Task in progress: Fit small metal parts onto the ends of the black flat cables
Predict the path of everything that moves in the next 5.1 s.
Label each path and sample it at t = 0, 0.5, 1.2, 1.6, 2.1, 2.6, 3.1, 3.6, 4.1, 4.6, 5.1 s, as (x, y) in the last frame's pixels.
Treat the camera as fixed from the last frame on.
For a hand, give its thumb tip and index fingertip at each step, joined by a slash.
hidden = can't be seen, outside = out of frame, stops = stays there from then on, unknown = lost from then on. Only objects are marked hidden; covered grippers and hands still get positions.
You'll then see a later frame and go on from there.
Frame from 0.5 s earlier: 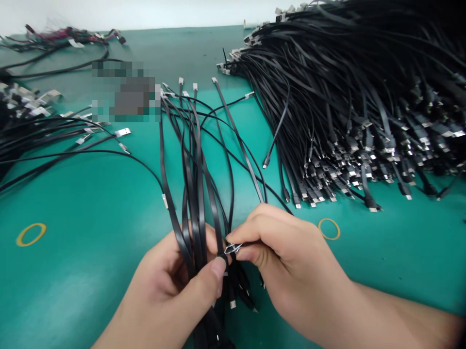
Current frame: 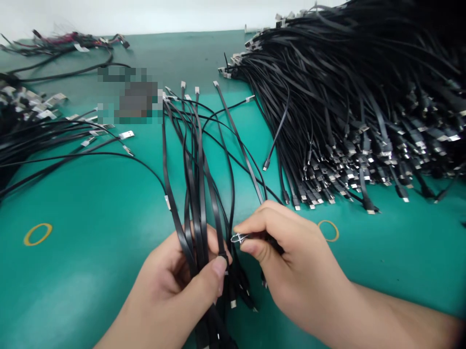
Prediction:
bunch of black flat cables: (198, 223) (198, 214) (190, 247) (193, 235) (192, 241) (179, 243) (173, 236) (183, 233) (193, 240) (187, 237) (185, 238)
small metal clippers: (242, 238) (235, 242) (233, 264) (239, 256) (242, 275) (254, 251) outside (251, 236) (245, 258) (241, 245) (246, 247)
left hand: (227, 251)/(221, 260) (235, 254)/(231, 264) (242, 299)/(239, 282) (243, 286)/(240, 273) (236, 277)/(225, 276) (204, 252)/(218, 239) (202, 246)/(206, 221) (226, 255)/(220, 250) (239, 279)/(229, 268) (230, 266)/(217, 266) (231, 271)/(219, 265)
right hand: (248, 236)/(238, 242) (237, 256)/(229, 253) (239, 266)/(221, 261) (244, 261)/(227, 254) (247, 276)/(229, 269) (259, 254)/(242, 251) outside (254, 248)/(239, 245) (252, 262)/(233, 248) (243, 242)/(229, 242) (246, 251)/(236, 257)

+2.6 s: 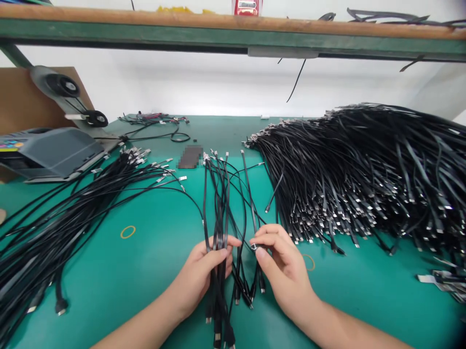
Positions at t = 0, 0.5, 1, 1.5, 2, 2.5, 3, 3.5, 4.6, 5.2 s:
bunch of black flat cables: (219, 240) (216, 237) (220, 237) (225, 242) (222, 240) (221, 240) (219, 236) (213, 232) (219, 233) (219, 233)
small metal clippers: (256, 247) (231, 293) (255, 239) (252, 246) (250, 248) (252, 250) (249, 257) stops
left hand: (232, 246)/(237, 244) (232, 242)/(231, 235) (242, 251)/(236, 253) (247, 266)/(241, 265) (243, 257)/(234, 261) (244, 259)/(236, 261) (244, 259)/(231, 261) (237, 254)/(224, 256) (242, 258)/(230, 259) (241, 255)/(228, 257)
right hand: (258, 249)/(250, 247) (234, 294)/(227, 294) (257, 243)/(250, 244) (255, 246)/(247, 242) (251, 244)/(243, 248) (252, 251)/(246, 257) (246, 260)/(242, 266) (248, 260)/(245, 264) (247, 257)/(247, 269) (246, 259)/(246, 269)

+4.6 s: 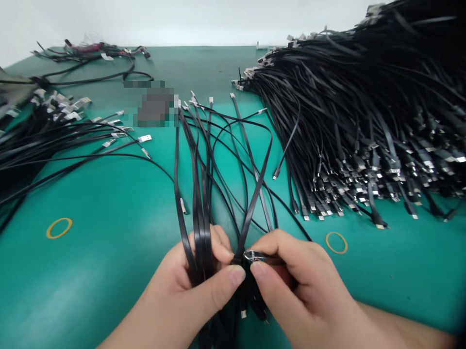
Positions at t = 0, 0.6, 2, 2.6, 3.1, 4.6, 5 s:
bunch of black flat cables: (200, 226) (201, 225) (200, 225) (205, 228) (207, 227) (188, 250) (182, 252)
small metal clippers: (258, 257) (256, 257) (261, 251) (256, 268) (257, 256) (258, 264) outside
left hand: (244, 268)/(223, 267) (241, 262)/(220, 264) (237, 262)/(218, 263) (235, 255)/(231, 268) (242, 257)/(237, 268) (205, 240)/(228, 269) (202, 247)/(224, 242)
right hand: (252, 265)/(253, 280) (251, 265)/(252, 278) (259, 254)/(255, 273) (262, 277)/(246, 267) (258, 265)/(245, 260) (262, 278)/(244, 270) outside/(216, 347)

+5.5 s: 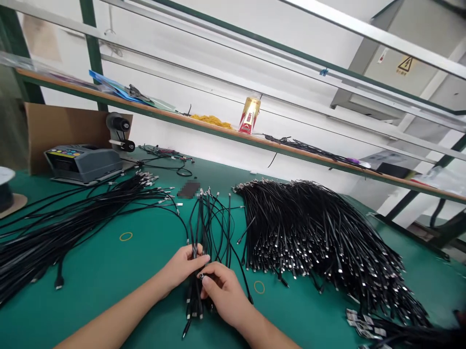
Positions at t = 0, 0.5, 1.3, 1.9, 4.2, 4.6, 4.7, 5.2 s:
small metal clippers: (202, 277) (208, 271) (220, 256) (234, 244) hidden (232, 248) (232, 249) (237, 246)
left hand: (210, 254)/(199, 259) (207, 254)/(201, 260) (212, 253)/(211, 254) (215, 263)/(210, 260) unknown
right hand: (201, 277)/(198, 280) (210, 266)/(203, 271) (224, 254)/(213, 258) (235, 244)/(227, 244) unknown

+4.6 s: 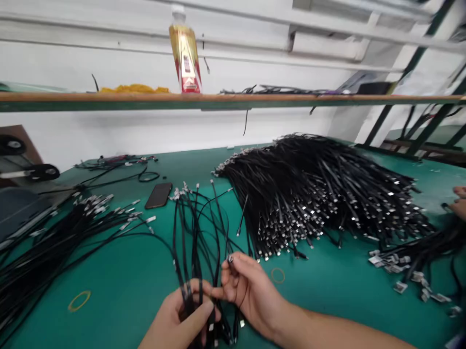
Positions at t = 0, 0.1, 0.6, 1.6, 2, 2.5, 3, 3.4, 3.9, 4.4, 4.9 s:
bunch of black flat cables: (191, 276) (192, 279) (197, 286) (193, 282) (194, 281) (193, 283) (192, 282) (192, 285) (191, 276) (187, 284) (182, 285)
small metal clippers: (231, 259) (231, 262) (236, 253) (224, 283) (222, 290) (224, 290) (220, 295) (219, 295) (218, 289) (219, 280) (210, 308)
left hand: (218, 298)/(216, 298) (221, 306)/(217, 297) (218, 307)/(221, 284) (216, 299)/(212, 281) (217, 297)/(212, 288) (216, 299)/(201, 307) (214, 297)/(201, 308) (213, 300)/(200, 311) (216, 296)/(202, 308) (211, 293)/(205, 305) (210, 290)/(206, 302)
right hand: (234, 255)/(225, 268) (233, 256)/(225, 269) (238, 251)/(231, 260) (220, 292)/(218, 294) (217, 301)/(216, 300) (221, 295)/(220, 303) (218, 303)/(214, 305) (218, 303)/(214, 308) (219, 291)/(219, 300) (218, 281)/(222, 294) (210, 312)/(207, 319)

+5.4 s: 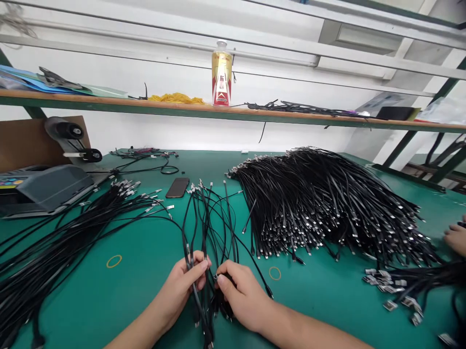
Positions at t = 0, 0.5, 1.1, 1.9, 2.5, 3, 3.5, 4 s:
bunch of black flat cables: (193, 258) (198, 262) (208, 262) (201, 257) stops
small metal clippers: (218, 277) (224, 267) (224, 265) (234, 255) (226, 258) (227, 259) stops
left hand: (210, 256)/(209, 266) (219, 266)/(215, 272) (228, 290)/(228, 293) (218, 263)/(221, 261) (220, 267)/(221, 251) stops
right hand: (219, 275)/(219, 285) (224, 268)/(220, 273) (227, 267)/(220, 263) (237, 251)/(226, 265) (226, 258)/(225, 265) (224, 262)/(224, 270) stops

